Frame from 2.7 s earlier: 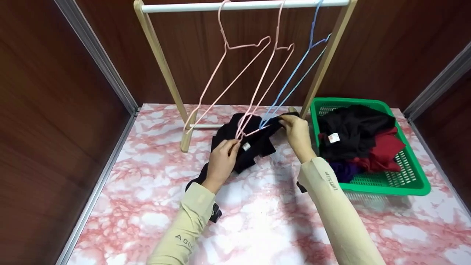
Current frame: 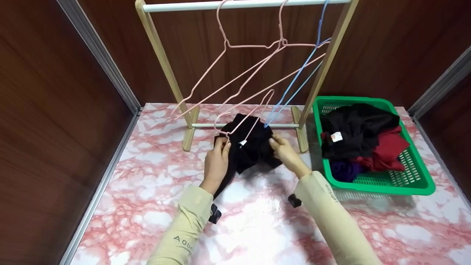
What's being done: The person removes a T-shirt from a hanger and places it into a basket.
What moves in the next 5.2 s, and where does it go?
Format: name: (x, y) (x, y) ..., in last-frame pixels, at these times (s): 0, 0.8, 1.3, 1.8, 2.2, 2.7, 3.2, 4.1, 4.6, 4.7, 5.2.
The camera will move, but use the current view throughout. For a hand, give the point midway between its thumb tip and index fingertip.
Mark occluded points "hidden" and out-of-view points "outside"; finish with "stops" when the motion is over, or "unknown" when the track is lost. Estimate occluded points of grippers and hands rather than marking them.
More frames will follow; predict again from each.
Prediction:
black T-shirt: (249, 147) (244, 159) (242, 166) (243, 169) (244, 171) (246, 172) (247, 175) (259, 176) (265, 174) (267, 172) (269, 169)
pink wire hanger: (244, 124) (231, 128) (231, 133) (226, 135) (212, 142) (211, 142) (209, 140) (217, 131) (223, 132) stops
left hand: (233, 140) (233, 139) (238, 141) (231, 140) (216, 141) (222, 148) (219, 142) (224, 130) (227, 127) stops
right hand: (272, 138) (244, 155) (246, 165) (246, 167) (251, 167) (252, 160) (254, 160) (272, 163) (284, 160) (289, 157) (293, 151)

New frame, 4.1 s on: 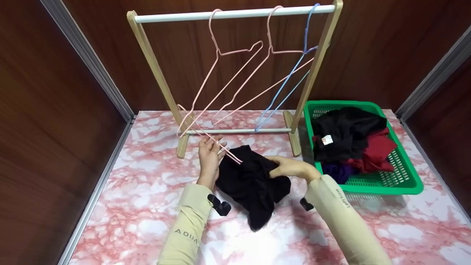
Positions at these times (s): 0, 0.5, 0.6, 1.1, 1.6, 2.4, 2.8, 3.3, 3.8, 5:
black T-shirt: (253, 181) (259, 178) (260, 176) (263, 173) (264, 174) (267, 176) (268, 176) (265, 179) (265, 176) (259, 175)
pink wire hanger: (210, 138) (216, 138) (215, 137) (215, 139) (223, 141) (224, 141) (227, 143) (228, 142) (225, 143) (229, 144)
left hand: (218, 136) (220, 133) (220, 133) (222, 134) (227, 136) (229, 137) stops
right hand: (265, 168) (277, 164) (281, 161) (286, 155) (286, 157) (287, 147) (288, 157) (277, 157) (287, 156) (273, 153)

